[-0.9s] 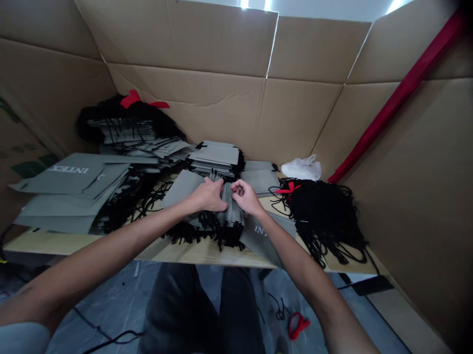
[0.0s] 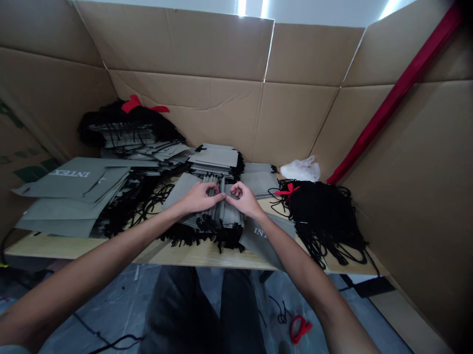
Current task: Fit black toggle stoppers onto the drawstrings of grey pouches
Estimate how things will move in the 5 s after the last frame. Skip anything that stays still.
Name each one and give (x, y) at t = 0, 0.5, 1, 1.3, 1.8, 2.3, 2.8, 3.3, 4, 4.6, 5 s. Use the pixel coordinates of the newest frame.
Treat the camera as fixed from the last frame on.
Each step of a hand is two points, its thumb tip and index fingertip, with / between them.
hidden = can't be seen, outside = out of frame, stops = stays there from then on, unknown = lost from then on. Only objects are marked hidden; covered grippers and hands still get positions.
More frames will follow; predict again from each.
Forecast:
left hand: (224, 197)/(219, 192) (221, 196)/(216, 191) (221, 194)/(217, 190) (221, 197)/(217, 192) (220, 198)/(217, 192) (220, 198)/(217, 192) (220, 198)/(217, 192) (219, 192)/(216, 183) (218, 190)/(216, 183) stops
right hand: (225, 192)/(229, 191) (229, 188)/(230, 185) (227, 190)/(228, 187) (227, 190)/(228, 188) (222, 193)/(229, 192) (220, 195)/(229, 192) (226, 191)/(229, 189) (222, 193)/(226, 192) (222, 201)/(209, 191) (221, 199)/(219, 201) (220, 202)/(212, 200)

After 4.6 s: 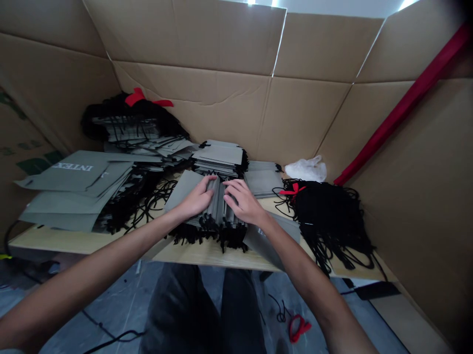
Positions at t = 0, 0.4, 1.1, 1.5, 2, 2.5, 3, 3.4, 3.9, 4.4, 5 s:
left hand: (220, 187)/(218, 179) (219, 187)/(217, 179) (220, 187)/(218, 178) (221, 190)/(220, 181) (221, 190)/(219, 181) (221, 189)/(219, 181) (222, 193)/(220, 184) (220, 190)/(218, 183) (220, 188)/(218, 180) (219, 188)/(216, 180) (230, 199)/(231, 197)
right hand: (225, 197)/(223, 199) (224, 200)/(215, 197) (226, 201)/(210, 187) (225, 201)/(213, 191) (227, 195)/(221, 197) (225, 199)/(211, 191) (225, 196)/(219, 198) (225, 200)/(214, 196) (223, 199)/(210, 189) (222, 199)/(212, 194) (239, 185)/(240, 178)

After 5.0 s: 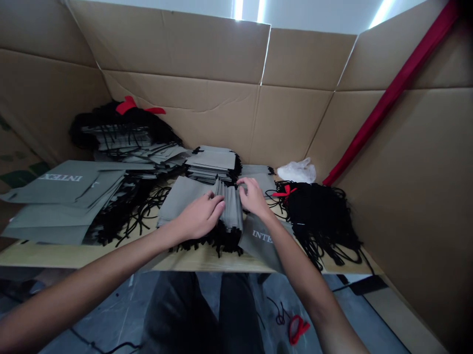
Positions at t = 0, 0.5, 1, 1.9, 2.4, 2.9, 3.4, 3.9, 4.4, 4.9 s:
grey drawstring pouch: (263, 184) (253, 181) (227, 170) (178, 170) (183, 184) (197, 195) (213, 195) (219, 201) (218, 204) (212, 202)
grey drawstring pouch with INTEX logo: (262, 242) (262, 242) (262, 242) (266, 198) (267, 176) (253, 179) hidden hidden hidden hidden
stack of grey pouches with black drawstrings: (207, 212) (170, 214) stops
left hand: (224, 203)/(226, 201) (232, 188)/(232, 185) (220, 179)/(210, 196) (196, 137)/(196, 145) (198, 143)/(213, 146) (208, 151)/(216, 155) (213, 160)/(218, 152) (216, 173)/(218, 167) (210, 170)/(214, 169) (207, 169)/(207, 163)
right hand: (232, 189)/(234, 182) (244, 198)/(246, 193) (258, 178)/(264, 173) unknown

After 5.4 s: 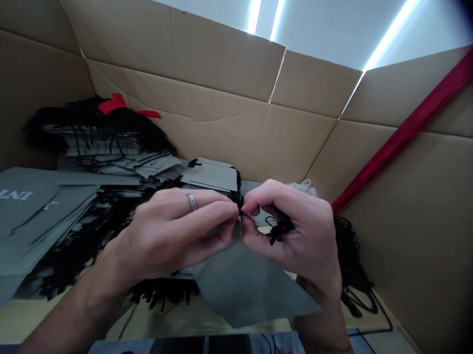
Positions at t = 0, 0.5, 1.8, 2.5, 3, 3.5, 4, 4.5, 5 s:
grey drawstring pouch: (244, 280) (239, 294) (240, 281) (231, 281) (214, 292) (206, 302) (203, 302) (201, 301) (210, 300)
grey drawstring pouch with INTEX logo: hidden hidden hidden (273, 244) (271, 253) (262, 273) (273, 258) (272, 255) (274, 259)
left hand: (231, 221)/(237, 224) (239, 231)/(244, 215) (248, 215)/(262, 208) (250, 208)/(244, 214) (241, 216)/(243, 221) (238, 230)/(232, 237) (235, 219)/(244, 228) (240, 222)/(247, 223) (241, 218)/(240, 230)
right hand: (250, 219)/(247, 218) (252, 219)/(254, 217) (256, 210)/(261, 205) (245, 212)/(258, 204) (240, 233)/(251, 204) (236, 243)/(246, 229) (243, 231)/(250, 204) (252, 214)/(258, 208) (253, 205)/(257, 206)

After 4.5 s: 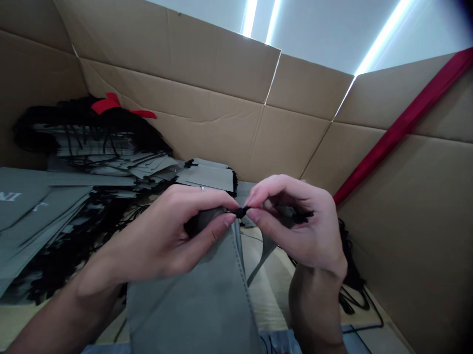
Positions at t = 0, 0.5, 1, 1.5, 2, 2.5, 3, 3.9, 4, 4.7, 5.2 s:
grey drawstring pouch: (194, 300) (202, 298) (201, 300) (212, 295) (215, 301) (217, 307) (233, 293) (205, 258) (206, 263) (194, 278) (193, 258)
grey drawstring pouch with INTEX logo: (264, 253) (266, 257) (266, 265) (263, 255) (257, 249) (258, 252) (260, 234) (261, 248) (260, 250) (251, 260) (255, 240)
left hand: (233, 221)/(241, 222) (234, 218)/(233, 229) (235, 222)/(233, 235) (239, 225)/(238, 242) (240, 224)/(223, 244) (242, 227)/(239, 250) (234, 195)/(229, 216) (237, 202)/(236, 207) (242, 205)/(241, 207) (244, 221)/(247, 226) (225, 199)/(221, 213)
right hand: (245, 213)/(251, 208) (247, 205)/(251, 205) (238, 235)/(243, 200) (230, 238)/(239, 227) (230, 242)/(238, 216) (233, 238)/(242, 222) (238, 200)/(241, 181) (249, 214)/(239, 183) (245, 213)/(238, 183) (242, 225)/(234, 191) (244, 190)/(245, 194)

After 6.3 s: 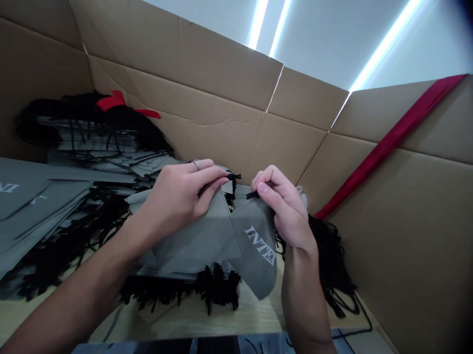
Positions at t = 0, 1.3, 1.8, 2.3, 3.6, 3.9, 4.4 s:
grey drawstring pouch: (192, 234) (180, 229) (181, 227) (198, 240) (188, 229) stops
grey drawstring pouch with INTEX logo: (256, 243) (250, 240) (255, 232) (257, 240) (256, 229) stops
left hand: (225, 180)/(228, 179) (216, 181)/(219, 184) (220, 182)/(222, 185) (232, 194)/(235, 201) (215, 186)/(223, 192) (207, 191)/(222, 195) (214, 189)/(225, 197)
right hand: (258, 182)/(258, 193) (236, 185)/(239, 186) (237, 185)/(243, 187) (242, 187)/(246, 204) (250, 200)/(255, 189) (250, 200)/(251, 192) (258, 207)/(242, 190)

